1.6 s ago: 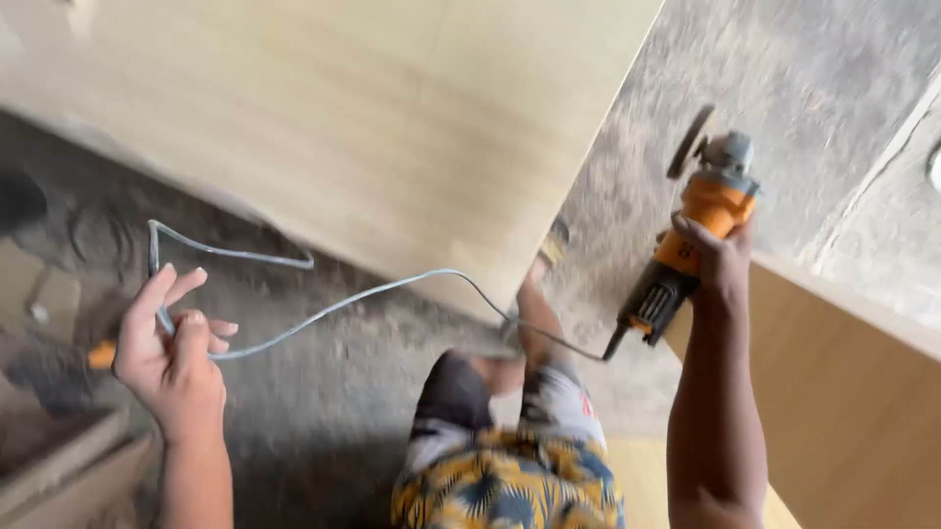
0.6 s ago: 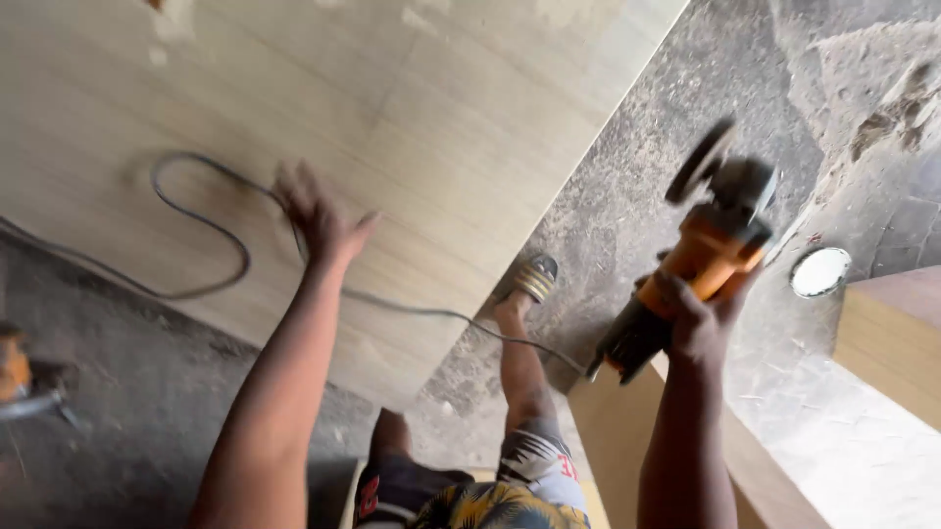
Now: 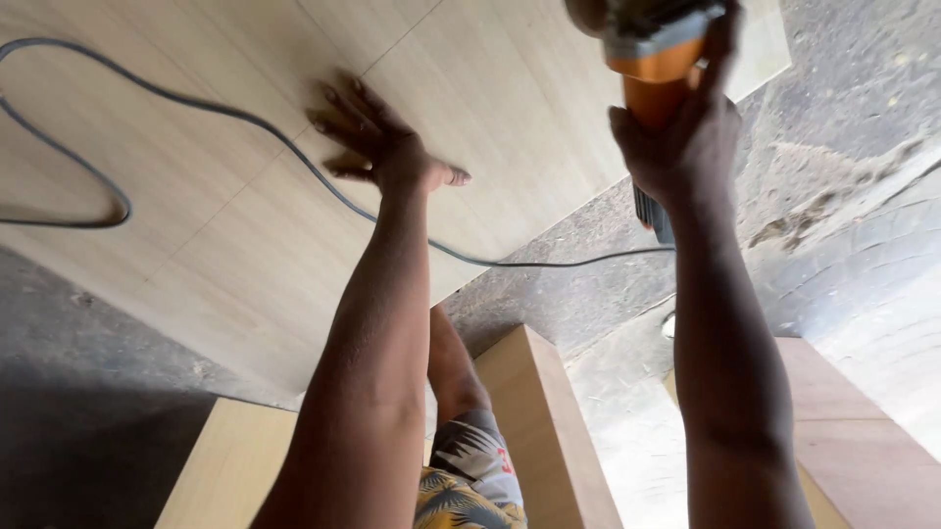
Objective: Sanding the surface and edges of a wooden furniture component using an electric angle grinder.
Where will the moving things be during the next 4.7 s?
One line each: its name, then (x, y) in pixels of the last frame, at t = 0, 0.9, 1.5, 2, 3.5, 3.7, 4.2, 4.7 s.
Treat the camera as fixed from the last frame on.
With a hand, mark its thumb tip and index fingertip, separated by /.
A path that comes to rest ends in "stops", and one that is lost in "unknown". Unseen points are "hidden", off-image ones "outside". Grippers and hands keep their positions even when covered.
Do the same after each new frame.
orange angle grinder: (657, 81) outside outside outside outside outside outside outside
left hand: (480, 174)/(345, 90) (490, 162)/(349, 85) (486, 170)/(348, 87) (486, 169)/(350, 85) (486, 165)/(344, 84) (485, 167)/(345, 86) (486, 165)/(345, 83) (493, 156)/(345, 85)
right hand: (624, 109)/(736, 8) (605, 9)/outside (603, 18)/outside (596, 22)/outside outside outside outside outside

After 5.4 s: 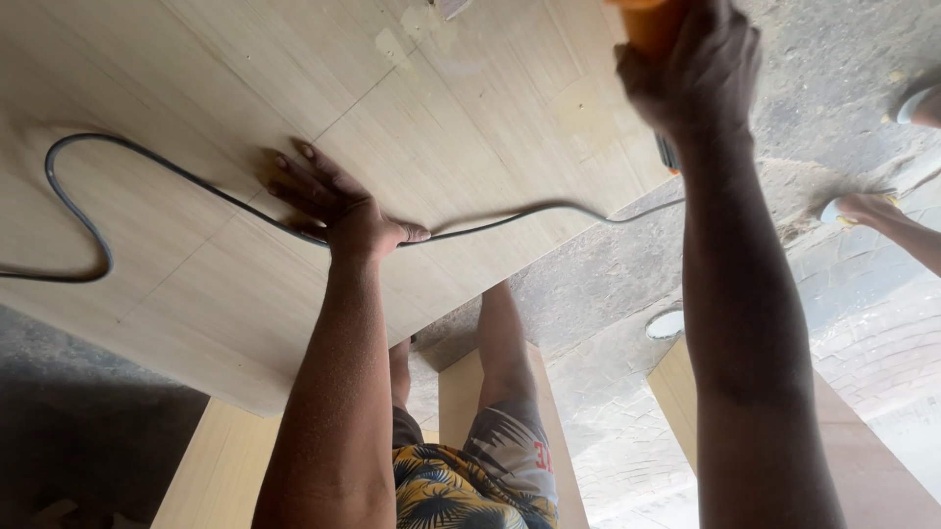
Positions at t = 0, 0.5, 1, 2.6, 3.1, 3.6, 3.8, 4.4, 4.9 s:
orange angle grinder: (651, 23) hidden hidden (749, 84) (740, 95) (729, 90) (632, 4) (546, 71) (539, 86)
left hand: (444, 215)/(292, 150) (442, 216)/(291, 147) (441, 216)/(289, 145) (432, 229)/(295, 145) (431, 230)/(297, 146) (439, 229)/(296, 153) (441, 225)/(297, 154) stops

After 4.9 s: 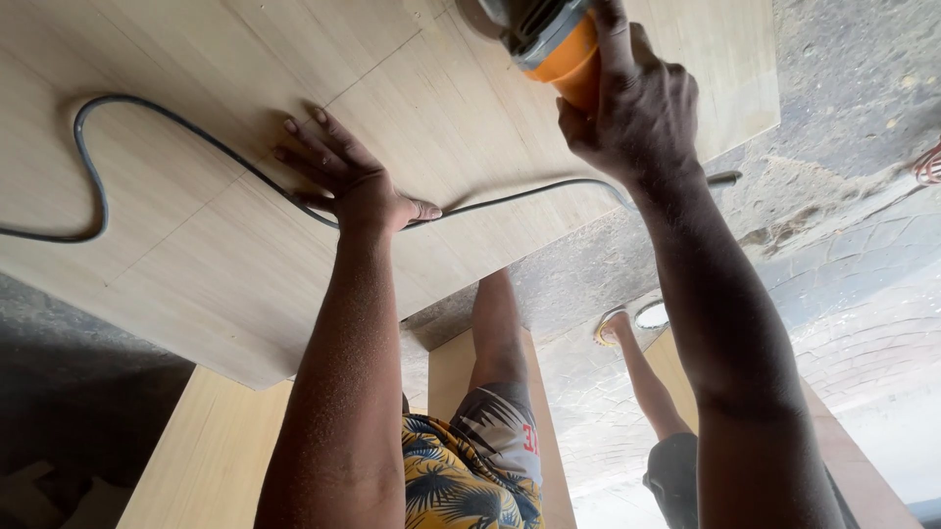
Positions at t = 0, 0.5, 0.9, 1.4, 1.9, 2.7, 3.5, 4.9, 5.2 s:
orange angle grinder: (570, 68) (590, 56) (601, 41) outside (736, 258) outside outside outside outside
left hand: (456, 205)/(308, 118) (458, 207)/(312, 117) (457, 206)/(309, 119) (452, 206)/(303, 122) (443, 211)/(308, 119) (94, 49)/outside (73, 43)/outside (71, 25)/outside outside
right hand: (572, 100)/outside (584, 91)/outside (591, 79)/outside outside (691, 256)/(932, 196) (84, 0)/outside outside outside outside

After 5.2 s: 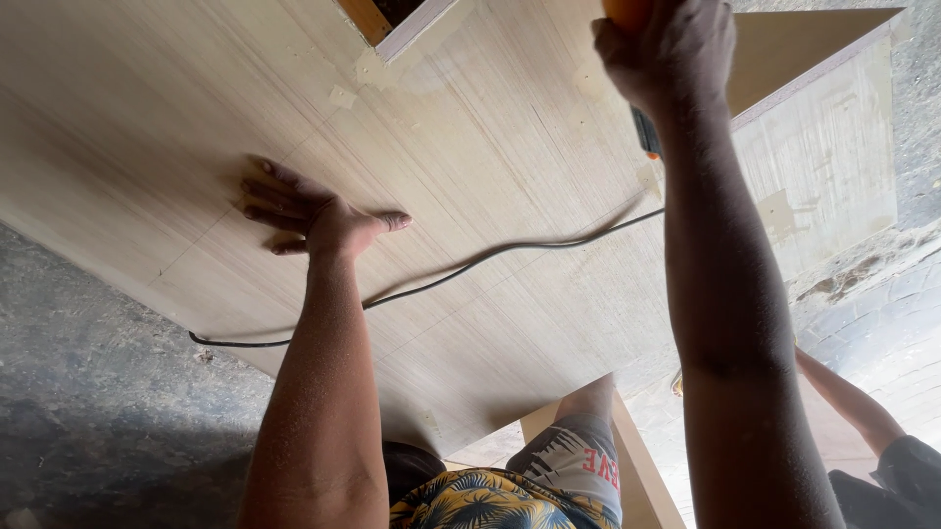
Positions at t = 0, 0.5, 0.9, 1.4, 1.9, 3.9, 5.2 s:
orange angle grinder: (628, 15) (603, 2) outside (539, 23) (612, 4) outside (533, 56)
left hand: (415, 186)/(253, 178) (406, 163)/(261, 197) (412, 176)/(255, 187) (406, 168)/(262, 192) (405, 176)/(253, 198) (415, 194)/(252, 177) (413, 200)/(250, 175)
right hand: (601, 24)/outside (596, 54)/outside (618, 24)/outside (541, 71)/outside (598, 37)/outside outside (531, 98)/outside

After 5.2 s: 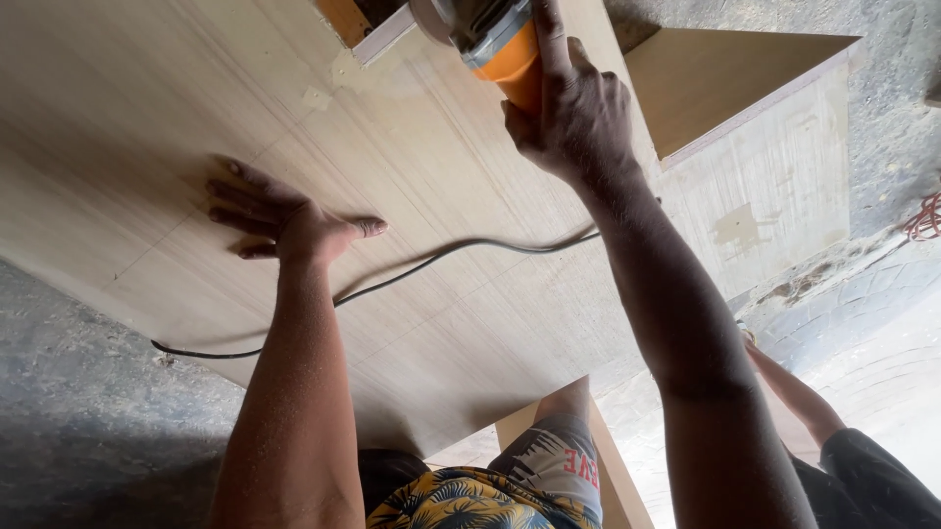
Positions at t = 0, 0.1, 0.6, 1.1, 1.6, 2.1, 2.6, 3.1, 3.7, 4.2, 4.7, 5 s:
orange angle grinder: (515, 65) (545, 50) (521, 59) (632, 8) (489, 74) (545, 32) (495, 88) (471, 107) (464, 111) (526, 57) (506, 73) (621, 28)
right hand: (512, 107)/outside (540, 93)/outside (511, 102)/(553, 27) (608, 22)/outside (498, 111)/(517, 6) (532, 66)/(575, 1) (490, 121)/(520, 46) (475, 134)/(494, 37) (463, 145)/(487, 64) (515, 92)/outside (507, 109)/(536, 9) (591, 36)/outside

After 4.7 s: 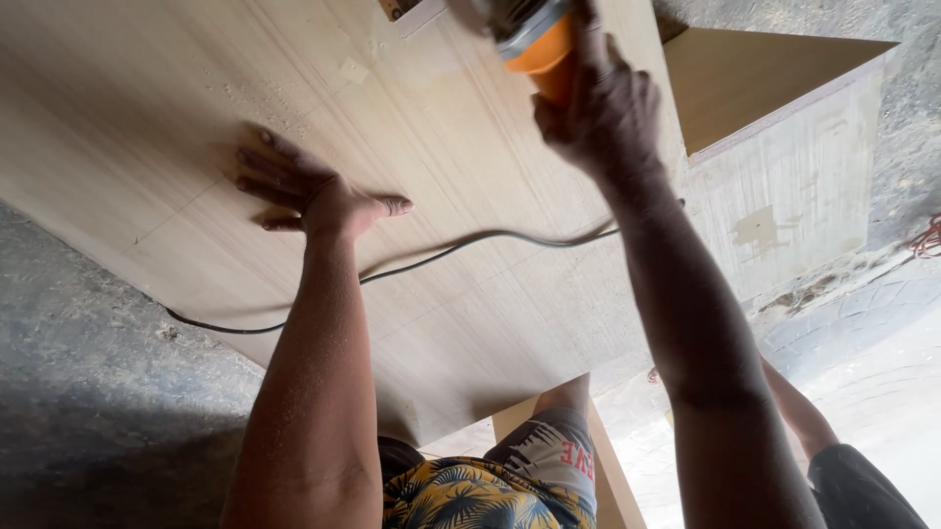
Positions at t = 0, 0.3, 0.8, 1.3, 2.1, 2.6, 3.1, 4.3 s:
orange angle grinder: (548, 59) (664, 22) (718, 239) (468, 516) outside outside outside outside
left hand: (419, 185)/(251, 143) (419, 173)/(248, 143) (411, 171)/(244, 149) (233, 286)/(163, 231) (23, 11)/outside (22, 16)/outside (11, 13)/outside (28, 18)/outside
right hand: (544, 96)/outside (633, 27)/outside (676, 252)/(839, 198) (443, 521)/(477, 460) outside outside outside outside

